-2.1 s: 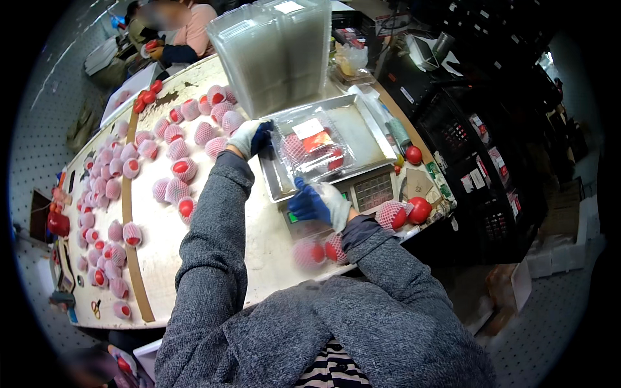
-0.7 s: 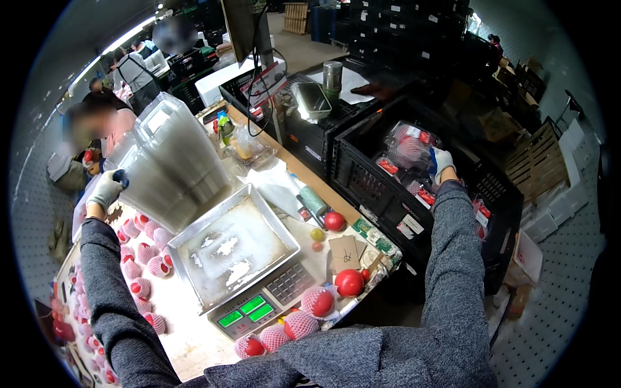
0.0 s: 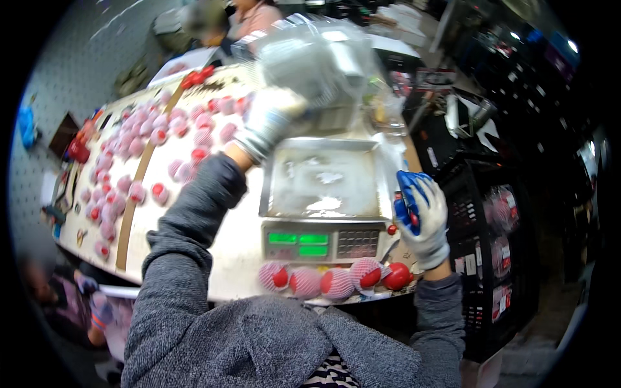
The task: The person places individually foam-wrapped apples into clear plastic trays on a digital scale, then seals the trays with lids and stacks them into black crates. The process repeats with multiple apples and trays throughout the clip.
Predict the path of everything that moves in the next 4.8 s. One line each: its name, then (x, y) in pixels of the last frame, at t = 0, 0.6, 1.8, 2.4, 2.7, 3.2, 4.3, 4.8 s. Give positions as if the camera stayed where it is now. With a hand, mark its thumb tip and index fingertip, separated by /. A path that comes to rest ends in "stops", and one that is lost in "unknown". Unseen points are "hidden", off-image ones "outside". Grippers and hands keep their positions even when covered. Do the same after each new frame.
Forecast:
clear plastic clamshell tray: (310, 63) (305, 182) (322, 183) (322, 183) (322, 183) (322, 183) (314, 176) (385, 192)
apple in pink foam net: hidden (188, 192) (303, 193) (305, 194) (301, 191) (310, 183) hidden hidden
apple in pink foam net: hidden (160, 190) (194, 160) (309, 164) (308, 165) (310, 161) hidden hidden
apple in pink foam net: (257, 130) (257, 130) (257, 130) (257, 130) (261, 133) (288, 165) hidden hidden
left hand: (295, 114)/(296, 111) (212, 198)/(183, 181) (200, 167)/(189, 148) (269, 130)/(263, 109) (273, 139)/(264, 123) (295, 184)/(283, 142) (288, 151)/(287, 157) (331, 181)/(346, 156)
right hand: (399, 211)/(409, 180) (306, 223)/(308, 185) (309, 203)/(324, 177) (306, 198)/(329, 169) (301, 201)/(324, 171) (305, 197)/(326, 170) (306, 207)/(291, 212) (402, 225)/(384, 206)

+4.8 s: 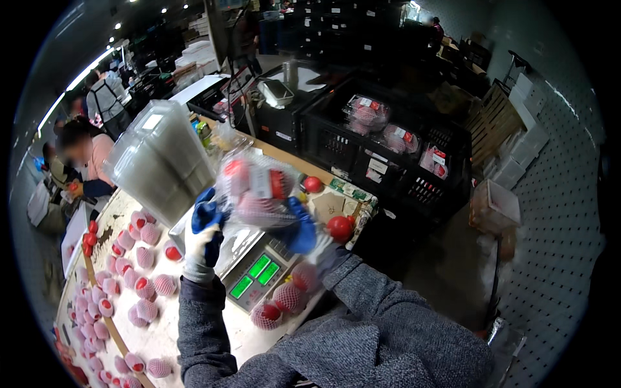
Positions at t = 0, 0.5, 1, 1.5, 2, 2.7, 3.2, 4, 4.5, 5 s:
clear plastic clamshell tray: (254, 191) (412, 129) (407, 135) (401, 132) stops
clear plastic clamshell tray: hidden hidden hidden (222, 217) (216, 234) (221, 231) stops
apple in pink foam net: (159, 368) (159, 368) (159, 368) (159, 368) (151, 354) (162, 298) (213, 247) stops
apple in pink foam net: hidden hidden hidden hidden hidden hidden (169, 379) (169, 379) (176, 302) (161, 227)
left hand: (220, 220)/(215, 196) (130, 185)/(119, 177) (122, 179)/(117, 171) (219, 252)/(219, 255) (166, 342)/(142, 341) (167, 310)/(171, 288) (198, 325)/(183, 322) (225, 332)/(212, 331) (189, 302)/(168, 298) (215, 254)/(188, 238)
right hand: (293, 198)/(272, 200) (431, 120)/(425, 124) (422, 112)/(426, 106) (250, 238)/(227, 212) (230, 263)/(213, 238) (183, 304)/(159, 272) (224, 239)/(210, 215) (241, 242)/(233, 231) (226, 262)/(215, 247) (201, 211)/(201, 186)

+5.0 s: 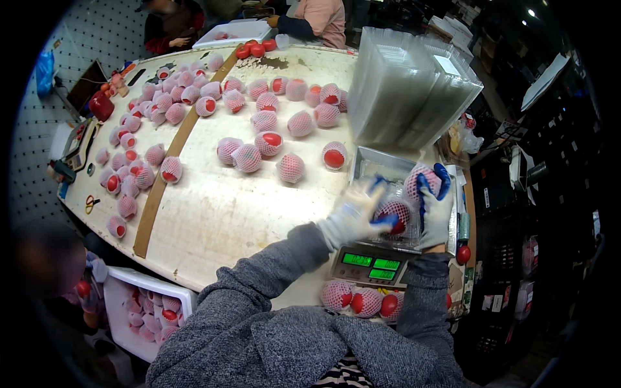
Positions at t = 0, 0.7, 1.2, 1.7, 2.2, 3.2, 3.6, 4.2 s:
clear plastic clamshell tray: (403, 202) (403, 202) (403, 202) (403, 202) (403, 202) (398, 207) (423, 214) (526, 341)
apple in pink foam net: (423, 181) (395, 182) (394, 171) (398, 177) (414, 199) hidden hidden hidden
apple in pink foam net: (234, 100) (234, 100) (237, 103) (282, 102) (382, 186) hidden hidden hidden
left hand: (387, 223)/(383, 183) (335, 176)/(331, 157) (239, 110)/(231, 86) (281, 112)/(282, 95) (384, 201)/(378, 163) (359, 163)/(365, 163) (368, 178)/(372, 176) (435, 151)/(450, 122)
right hand: (419, 183)/(437, 165) (394, 202)/(421, 170) (391, 224)/(413, 189) (387, 218)/(411, 186) (390, 212)/(414, 184) (373, 229)/(356, 236) (403, 244)/(391, 246) (527, 350)/(536, 351)

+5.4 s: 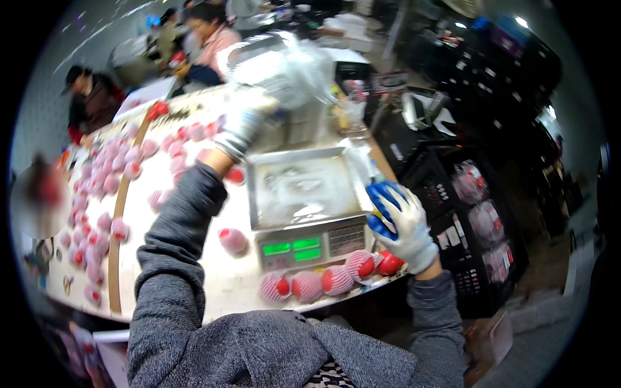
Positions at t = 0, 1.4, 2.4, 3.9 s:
clear plastic clamshell tray: (277, 70) (308, 190) stops
apple in pink foam net: (233, 241) (245, 207) (307, 196) (302, 197)
apple in pink foam net: hidden hidden (148, 221) (269, 192)
left hand: (271, 112)/(267, 111) (230, 208)/(227, 184) (299, 180)/(288, 160) (268, 196)/(264, 182)
right hand: (372, 219)/(375, 189) (229, 223)/(243, 175) (300, 204)/(308, 168) (354, 216)/(358, 208)

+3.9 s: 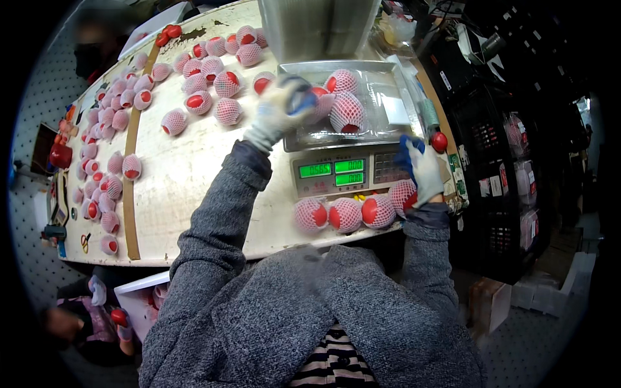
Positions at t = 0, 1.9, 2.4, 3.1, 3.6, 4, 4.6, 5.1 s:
clear plastic clamshell tray: (351, 104) (491, 119) (505, 129) hidden hidden hidden hidden hidden
apple in pink foam net: hidden hidden hidden (174, 140) (184, 148) (186, 149) (230, 174) (225, 170)
left hand: (306, 110)/(300, 94) outside outside (340, 152)/(335, 134) (216, 146)/(194, 125) (203, 143)/(198, 127) (153, 118)/(136, 103) (150, 102)/(139, 97)
right hand: (404, 140)/(406, 132) (499, 132)/(505, 125) (503, 125)/(518, 127) (352, 153)/(346, 122) (289, 199)/(277, 171) (243, 167)/(234, 163) (252, 151)/(234, 162) (233, 148)/(221, 158)

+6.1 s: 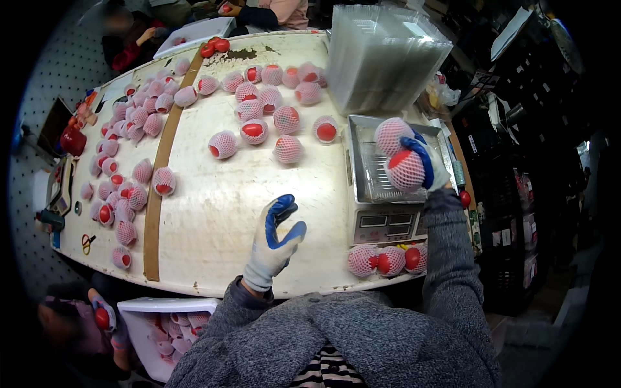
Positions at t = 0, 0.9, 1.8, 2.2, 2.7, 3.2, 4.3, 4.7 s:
apple in pink foam net: (406, 170) (378, 172) (373, 166) (393, 168) (394, 168) (398, 172) (396, 174) (409, 173)
apple in pink foam net: hidden hidden (346, 185) (346, 185) (327, 162) (360, 142) (383, 162) (385, 159)
left hand: (299, 229)/(287, 198) (356, 276)/(348, 255) (343, 284)/(329, 271) (341, 279)/(327, 264) (328, 178)/(319, 147) (358, 149)/(335, 129) (386, 177)/(393, 139) (387, 183)/(389, 173)
right hand: (407, 150)/(401, 132) (445, 209)/(445, 198) (370, 183)/(379, 145) (399, 184)/(393, 146) (384, 178)/(406, 155) (389, 177)/(408, 149) (394, 183)/(404, 153) (438, 192)/(443, 195)

